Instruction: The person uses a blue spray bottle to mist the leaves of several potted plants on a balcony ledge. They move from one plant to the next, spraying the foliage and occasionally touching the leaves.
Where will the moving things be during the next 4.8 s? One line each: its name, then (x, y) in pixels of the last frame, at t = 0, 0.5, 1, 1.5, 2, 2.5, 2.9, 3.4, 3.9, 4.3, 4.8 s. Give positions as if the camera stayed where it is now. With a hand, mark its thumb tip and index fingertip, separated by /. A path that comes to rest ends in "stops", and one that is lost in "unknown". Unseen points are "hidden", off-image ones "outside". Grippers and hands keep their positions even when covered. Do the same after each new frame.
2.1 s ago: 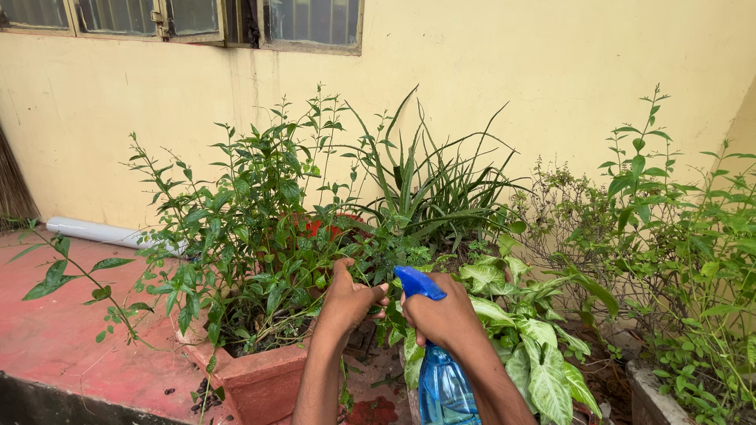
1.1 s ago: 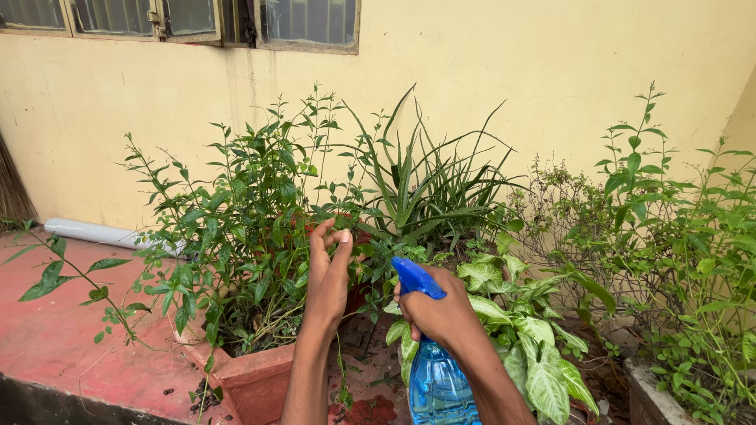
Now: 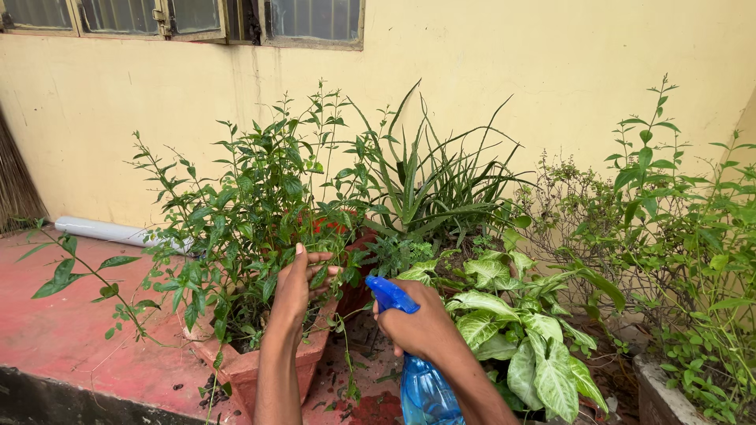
blue spray bottle: (421, 371) (406, 382) (404, 384) (403, 384) (387, 388) (373, 398) (374, 397) (367, 405) (360, 405) stops
left hand: (299, 248)/(332, 259) (322, 252)/(346, 263) (326, 255)/(343, 268) (272, 268)/(276, 267) (238, 283)/(252, 280) (238, 279)/(275, 265) (251, 282)/(296, 274) (261, 275)/(286, 271) (258, 282)/(269, 278) (272, 292)/(285, 275) (280, 279)/(296, 291)
right hand: (390, 318)/(380, 315) (373, 324)/(365, 330) (373, 333)/(365, 338) (372, 332)/(364, 332) (351, 339)/(344, 338) (333, 341)/(322, 341) (339, 345)/(332, 343) (337, 342)/(330, 336) (333, 345)/(326, 342) (328, 347)/(321, 341) (330, 341)/(327, 334)

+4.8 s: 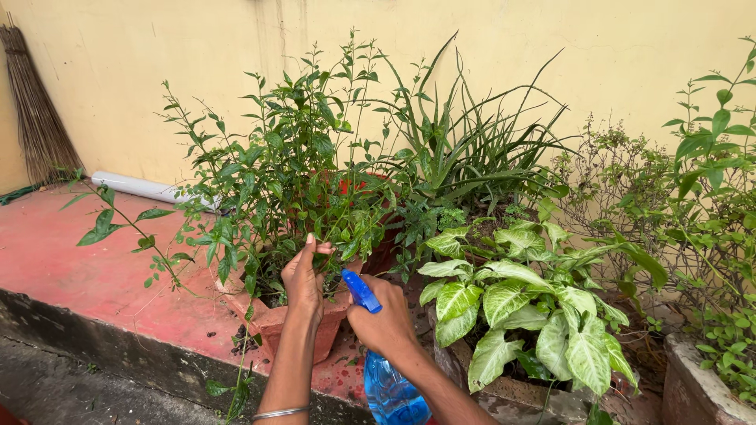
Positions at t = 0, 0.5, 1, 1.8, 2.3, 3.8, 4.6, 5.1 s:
blue spray bottle: (385, 365) (394, 363) (411, 349) (449, 338) (448, 336) (448, 350) (447, 355) (450, 358)
left hand: (310, 241)/(325, 253) (314, 247)/(311, 238) (362, 274)/(362, 275) (387, 262)/(362, 247) (371, 250)/(368, 248) (369, 256)/(378, 254) (384, 271)/(363, 245) (388, 266)/(374, 246)
right hand: (361, 304)/(357, 297) (372, 307)/(366, 304) (386, 296)/(380, 292) (432, 284)/(421, 283) (429, 284)/(420, 283) (422, 293)/(420, 298) (419, 302)/(410, 303) (420, 305)/(412, 306)

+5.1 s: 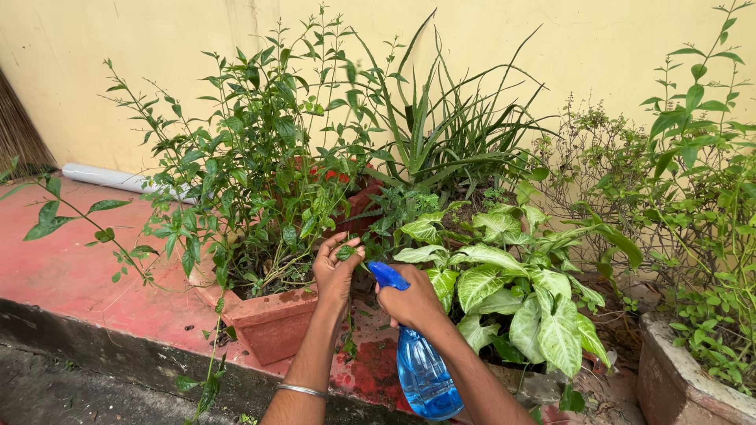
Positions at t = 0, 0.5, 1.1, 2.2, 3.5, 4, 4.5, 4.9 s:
blue spray bottle: (418, 345) (418, 343) (420, 349) (416, 345) (423, 344) (437, 323) (438, 311) (439, 317)
left hand: (360, 253)/(345, 233) (344, 246)/(351, 238) (343, 243)/(344, 233) (354, 264)/(352, 236) (347, 258)/(344, 236) (371, 240)/(378, 227) (373, 221)/(378, 227) (365, 232)/(384, 230)
right hand: (388, 292)/(380, 294) (388, 283)/(384, 288) (391, 293)/(384, 300) (386, 292)/(379, 295) (390, 288)/(387, 291) (419, 271)/(411, 270) (423, 265)/(416, 261) (422, 269)/(414, 264)

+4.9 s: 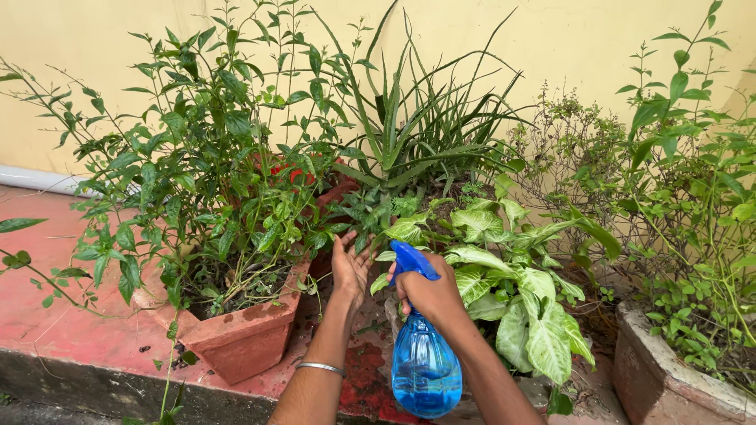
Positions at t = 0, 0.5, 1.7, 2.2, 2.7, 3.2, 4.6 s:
blue spray bottle: (422, 334) (422, 355) (425, 343) (424, 347) (424, 350) (421, 358) (419, 365)
left hand: (335, 236)/(356, 231) (314, 226)/(347, 217) (342, 242)/(354, 231) (356, 253)/(353, 253) (358, 259)/(359, 240) (363, 262)/(367, 244) (327, 229)/(367, 231)
right hand: (401, 282)/(391, 276) (393, 300)/(383, 294) (409, 287)/(399, 280) (403, 293)/(392, 284) (400, 296)/(389, 288) (394, 305)/(382, 295) (392, 297)/(386, 305)

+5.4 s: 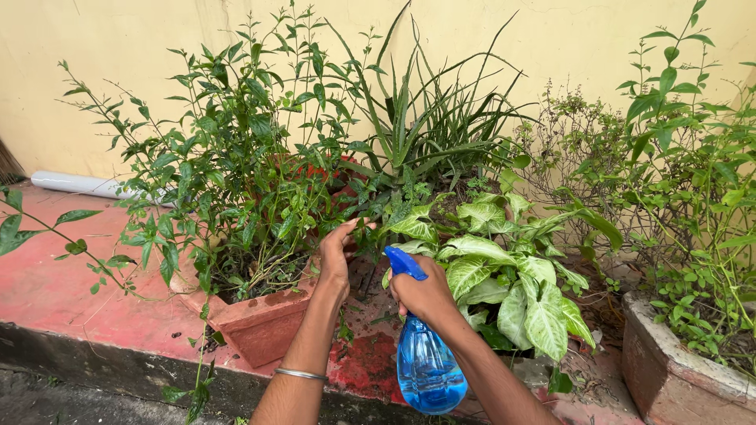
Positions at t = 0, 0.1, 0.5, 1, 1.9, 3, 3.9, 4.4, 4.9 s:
blue spray bottle: (423, 335) (422, 335) (423, 339) (420, 332) (437, 319) (439, 321) stops
left hand: (349, 224)/(367, 219) (345, 223)/(361, 215) (346, 222)/(363, 217) (355, 228)/(367, 237) (383, 266)/(381, 224) (383, 279)/(379, 242) (387, 252)/(382, 253) (373, 245)/(387, 263) (367, 235)/(380, 243)
right hand: (398, 279)/(393, 285) (395, 283)/(392, 287) (394, 284)/(390, 286) (396, 281)/(388, 279) (418, 269)/(407, 265) (417, 273)/(407, 267) (419, 273)/(409, 269) (418, 281)/(409, 272) (419, 281)/(409, 270)

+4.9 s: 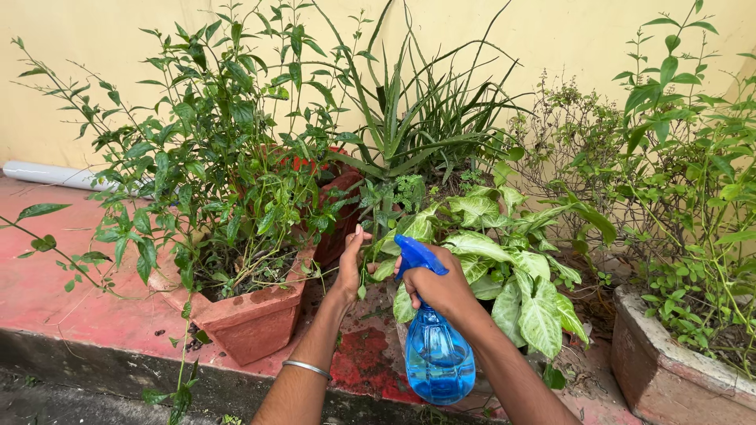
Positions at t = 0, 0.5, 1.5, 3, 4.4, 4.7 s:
blue spray bottle: (433, 325) (432, 324) (455, 294) (440, 332) (452, 329) (453, 330)
left hand: (355, 231)/(369, 240) (361, 239)/(375, 253) (342, 224)/(341, 209) (372, 226)/(379, 218) (376, 240)/(383, 237) (364, 229)/(362, 205)
right hand: (410, 281)/(399, 270) (408, 281)/(397, 269) (447, 254)/(440, 236) (411, 270)/(409, 268) (432, 269)/(429, 260) (435, 274)/(426, 265)

